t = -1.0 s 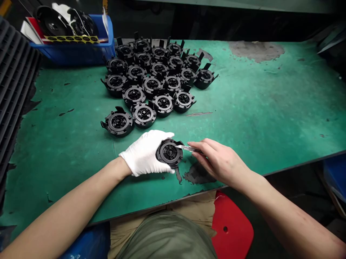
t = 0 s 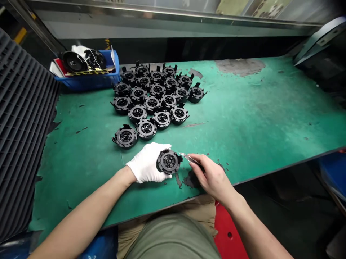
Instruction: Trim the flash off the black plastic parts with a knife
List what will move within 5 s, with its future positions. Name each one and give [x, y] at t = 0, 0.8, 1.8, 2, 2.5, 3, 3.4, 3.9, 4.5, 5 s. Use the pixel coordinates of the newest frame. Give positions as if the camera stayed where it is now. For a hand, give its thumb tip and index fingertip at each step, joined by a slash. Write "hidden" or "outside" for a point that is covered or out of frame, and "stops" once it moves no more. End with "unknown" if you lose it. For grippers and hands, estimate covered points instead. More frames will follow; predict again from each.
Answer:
slim metal knife: [195, 161] [192, 150] [187, 142] [186, 141] [182, 137] [181, 137] [185, 137] [193, 153] [191, 158] [190, 159]
right hand: [193, 165]/[188, 156] [187, 152]/[178, 150] [183, 147]/[174, 149] [183, 146]/[173, 148] [179, 145]/[173, 149] [178, 145]/[173, 149] [184, 143]/[176, 147] [191, 158]/[186, 152] [190, 158]/[183, 156] [190, 160]/[182, 157]

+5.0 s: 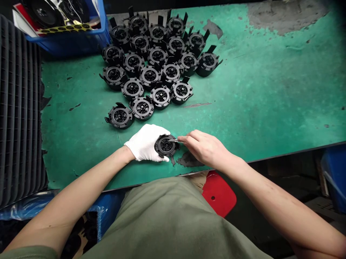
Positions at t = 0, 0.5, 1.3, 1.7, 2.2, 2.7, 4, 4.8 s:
slim metal knife: [187, 142] [187, 142] [190, 139] [191, 143] [182, 148] [181, 149] [181, 150] [183, 147]
left hand: [169, 160]/[170, 139] [169, 160]/[170, 139] [169, 159]/[171, 140] [170, 162]/[167, 136] stops
right hand: [186, 143]/[180, 139] [189, 143]/[179, 138] [189, 140]/[180, 139] [192, 147]/[186, 140] [181, 151]/[180, 147] [179, 152]/[179, 151] [180, 152]/[177, 152] [182, 149]/[180, 150]

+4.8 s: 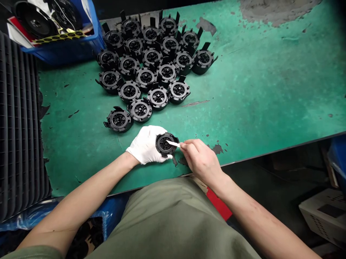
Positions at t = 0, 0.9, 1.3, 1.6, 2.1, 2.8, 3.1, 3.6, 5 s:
slim metal knife: [184, 147] [183, 149] [185, 147] [184, 149] [185, 148] [182, 148] [182, 153] [182, 157] [184, 151]
left hand: [172, 157]/[167, 135] [172, 157]/[167, 134] [172, 157]/[167, 134] [172, 157]/[166, 134] [172, 157]/[167, 134] [176, 155]/[167, 146] [177, 156]/[167, 148] [178, 156]/[167, 149] [172, 154]/[171, 139]
right hand: [183, 149]/[181, 150] [185, 152]/[182, 155] [186, 151]/[184, 153] [183, 152]/[182, 152] [186, 151]/[183, 152] [178, 145]/[173, 149] [176, 148]/[168, 147] [179, 149]/[173, 152] [187, 154]/[178, 148]

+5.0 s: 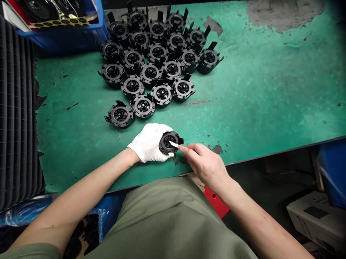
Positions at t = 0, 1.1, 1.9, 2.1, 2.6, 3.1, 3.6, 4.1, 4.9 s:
slim metal knife: [186, 150] [188, 149] [189, 146] [189, 146] [190, 147] [189, 153] [189, 154] [188, 156] [194, 150]
right hand: [188, 153]/[180, 147] [188, 151]/[180, 146] [189, 148]/[179, 146] [189, 147]/[180, 145] [189, 148]/[181, 145] [186, 156]/[183, 152] [186, 156]/[182, 152] [185, 158]/[181, 155] [189, 151]/[181, 148]

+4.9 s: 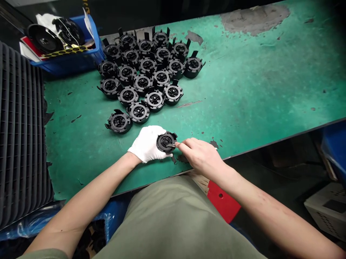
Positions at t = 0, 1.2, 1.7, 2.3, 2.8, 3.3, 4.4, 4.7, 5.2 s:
left hand: [174, 155]/[167, 140] [174, 156]/[170, 138] [174, 155]/[170, 139] [173, 152]/[170, 140] [173, 151]/[168, 137] [172, 154]/[167, 137] [174, 158]/[162, 130] [169, 153]/[171, 124] [170, 157]/[170, 136]
right hand: [185, 149]/[178, 147] [185, 153]/[176, 149] [184, 152]/[176, 148] [182, 148]/[176, 145] [185, 149]/[176, 146] [187, 150]/[180, 145] [189, 149]/[184, 140] [187, 147]/[184, 143] [184, 156]/[179, 150]

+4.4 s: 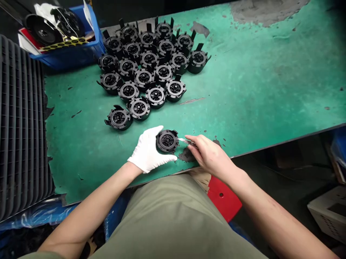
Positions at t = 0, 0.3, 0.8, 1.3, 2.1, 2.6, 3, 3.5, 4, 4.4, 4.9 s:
slim metal knife: [194, 144] [192, 141] [187, 151] [187, 151] [185, 146] [184, 145] [185, 144] [186, 145] [186, 146] stops
left hand: [174, 157]/[162, 128] [169, 152]/[172, 122] [170, 156]/[171, 135] [170, 158]/[167, 141] [170, 155]/[168, 140] stops
right hand: [190, 148]/[185, 139] [188, 146]/[185, 141] [185, 155]/[180, 149] [184, 153]/[180, 147] [182, 147]/[179, 141] [182, 146]/[178, 140] [181, 145]/[179, 141] [182, 146]/[180, 142] [183, 148]/[180, 143] stops

